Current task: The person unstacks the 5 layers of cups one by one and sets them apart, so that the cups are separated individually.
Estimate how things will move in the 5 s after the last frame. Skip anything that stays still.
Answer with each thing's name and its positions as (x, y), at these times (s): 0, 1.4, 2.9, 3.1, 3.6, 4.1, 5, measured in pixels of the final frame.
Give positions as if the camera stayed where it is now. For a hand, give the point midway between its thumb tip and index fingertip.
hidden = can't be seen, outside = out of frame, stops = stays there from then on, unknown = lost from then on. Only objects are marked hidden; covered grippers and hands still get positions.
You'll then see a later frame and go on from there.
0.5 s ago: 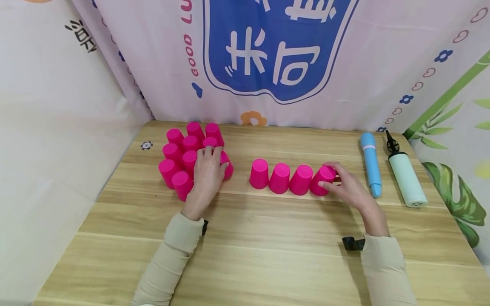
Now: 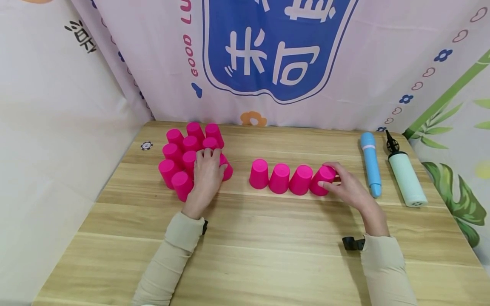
left hand: (217, 158) (257, 167) (255, 174) (255, 171) (254, 173) (251, 170) (248, 167)

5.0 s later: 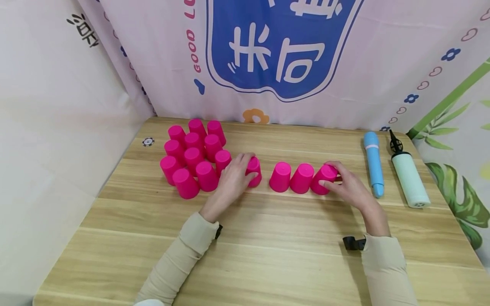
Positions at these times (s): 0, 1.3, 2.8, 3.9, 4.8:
pink plastic cup: (253, 172) (227, 184) stops
left hand: (250, 166) (225, 177) stops

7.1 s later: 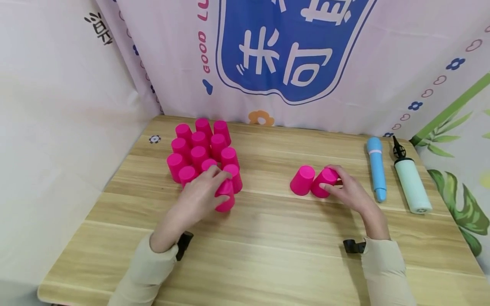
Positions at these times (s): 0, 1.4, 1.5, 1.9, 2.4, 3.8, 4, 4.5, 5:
pink plastic cup: (224, 196) (210, 195) stops
left hand: (224, 189) (205, 184) (206, 184) (207, 185) (212, 186) (210, 188) (210, 188) (208, 187) (207, 185)

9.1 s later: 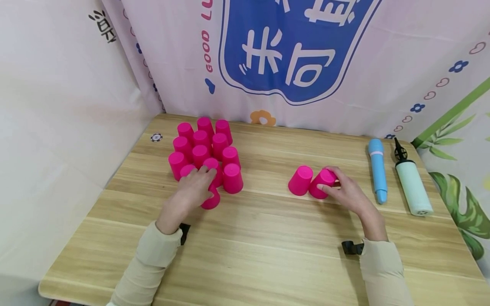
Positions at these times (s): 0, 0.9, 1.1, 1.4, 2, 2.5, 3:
pink plastic cup: (211, 196) (202, 191) stops
pink plastic cup: (301, 180) (301, 180) (301, 180) (304, 176) (269, 197) (229, 199) hidden
left hand: (208, 186) (250, 180) (285, 178) (302, 176) (269, 188) (228, 192) unknown

